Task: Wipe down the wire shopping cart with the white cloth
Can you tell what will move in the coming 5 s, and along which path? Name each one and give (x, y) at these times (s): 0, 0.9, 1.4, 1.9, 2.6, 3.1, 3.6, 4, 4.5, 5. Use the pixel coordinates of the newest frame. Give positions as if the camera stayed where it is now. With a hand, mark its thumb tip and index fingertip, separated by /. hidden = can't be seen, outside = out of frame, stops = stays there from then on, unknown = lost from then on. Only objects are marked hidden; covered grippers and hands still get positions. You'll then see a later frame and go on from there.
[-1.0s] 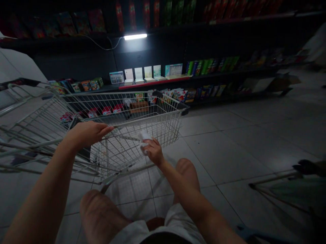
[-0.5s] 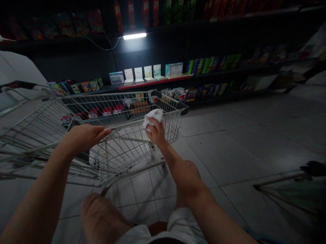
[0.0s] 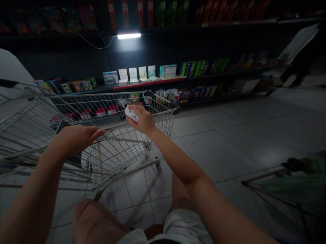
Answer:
wire shopping cart: (97, 134) (78, 134) (74, 134) (70, 135) (74, 135) (69, 138) (67, 140) (65, 141) (61, 147) (59, 148)
white cloth: (131, 114) (155, 112) (130, 131) (137, 160) (158, 135) (149, 149) (144, 141) (139, 131) (129, 144) (134, 143)
left hand: (104, 132)/(95, 138) (71, 131)/(66, 137) (120, 128)/(111, 131) (117, 129)/(108, 133) (117, 130)/(107, 135) (128, 133)/(117, 133) (141, 132)/(138, 131) (133, 139)/(123, 140) (127, 156)/(114, 155) (125, 166)/(111, 164)
right hand: (127, 117)/(126, 108) (152, 114)/(150, 111) (132, 142)/(129, 141) (141, 159)/(144, 161) (159, 135)/(158, 134) (153, 147)/(152, 147) unknown

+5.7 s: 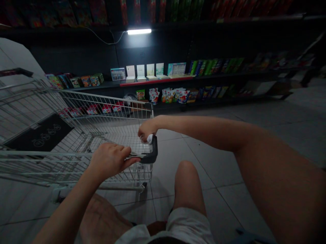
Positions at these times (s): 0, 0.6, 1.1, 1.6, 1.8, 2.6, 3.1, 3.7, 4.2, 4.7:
wire shopping cart: (80, 136) (90, 135) (99, 132) (104, 127) (108, 124) (125, 121) (123, 122) (120, 120) stops
white cloth: (150, 138) (141, 148) (140, 157) (123, 152) (135, 124) (167, 136) (177, 134) (173, 139) (170, 143) (177, 145)
left hand: (138, 159)/(123, 158) (120, 169)/(104, 164) (130, 171)/(118, 177) (122, 164)/(110, 170) (121, 164)/(109, 169) (138, 156)/(125, 160) (137, 156)/(123, 161) (139, 149)/(126, 154) (137, 150)/(123, 156) (135, 152)/(121, 157)
right hand: (145, 142)/(144, 141) (131, 149)/(134, 150) (128, 161)/(128, 158) (126, 154)/(123, 153) (137, 126)/(134, 120) (162, 142)/(164, 139) (178, 134)/(178, 130) unknown

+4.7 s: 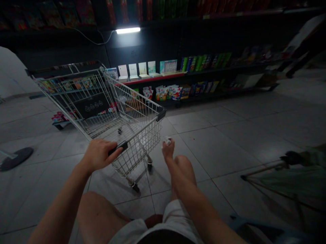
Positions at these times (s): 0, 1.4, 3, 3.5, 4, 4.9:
wire shopping cart: (107, 119) (100, 126) (98, 123) (94, 123) (90, 122) (80, 131)
white cloth: (168, 141) (163, 120) (152, 136) (145, 147) (138, 143) (120, 133)
left hand: (122, 149)/(109, 155) (127, 157)/(122, 147) (139, 134)/(129, 141) (136, 132)/(130, 133) (125, 143)/(122, 139) (122, 152)/(111, 153)
right hand: (165, 142)/(167, 138) (157, 129)/(160, 125) (151, 136)/(150, 133) (146, 146)/(146, 145) unknown

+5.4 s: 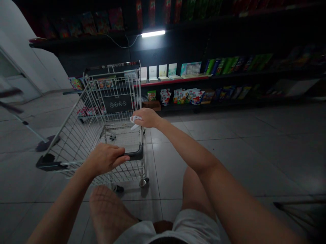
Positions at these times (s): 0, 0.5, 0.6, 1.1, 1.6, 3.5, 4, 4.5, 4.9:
wire shopping cart: (106, 127) (116, 126) (118, 126) (129, 122) (131, 122) (127, 125) (127, 125) (127, 125) (130, 123)
white cloth: (135, 122) (143, 127) (140, 139) (140, 157) (132, 185) (120, 142) (125, 138) (142, 121) (147, 143)
left hand: (130, 158)/(118, 160) (131, 154)/(121, 155) (138, 156)/(126, 155) (133, 153)/(124, 155) (129, 152)/(120, 154) unknown
right hand: (135, 120)/(134, 120) (141, 137)/(140, 133) (140, 149)/(139, 143) (136, 160)/(136, 155) (131, 168)/(134, 175) (119, 144)/(121, 142) (122, 139)/(125, 138) (141, 126)/(142, 121) (142, 145)/(143, 143)

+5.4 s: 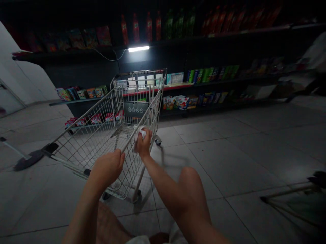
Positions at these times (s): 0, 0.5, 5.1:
white cloth: (141, 134) (145, 130) (125, 134)
left hand: (123, 154)/(119, 159) (121, 167)/(110, 169) (104, 183)/(98, 186)
right hand: (140, 133)/(140, 130) (145, 129)/(143, 124) (125, 128)/(131, 127)

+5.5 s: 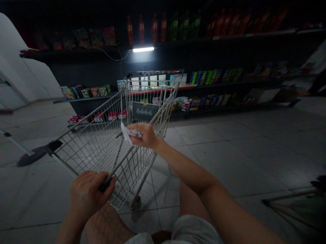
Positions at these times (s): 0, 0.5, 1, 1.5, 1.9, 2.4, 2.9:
wire shopping cart: (124, 134) (126, 134) (128, 134) (129, 130) stops
white cloth: (129, 134) (139, 121) (132, 126) (142, 125) (141, 154) (141, 148) (143, 141)
left hand: (113, 177)/(108, 179) (106, 178)/(102, 178) (124, 151)/(118, 150) (120, 149)/(113, 153) (120, 151)/(113, 153) stops
right hand: (129, 138)/(126, 132) (138, 125)/(137, 119) (131, 136)/(130, 129) (141, 134)/(138, 124) (140, 158)/(140, 148) (137, 156)/(142, 146) (141, 147)/(147, 139)

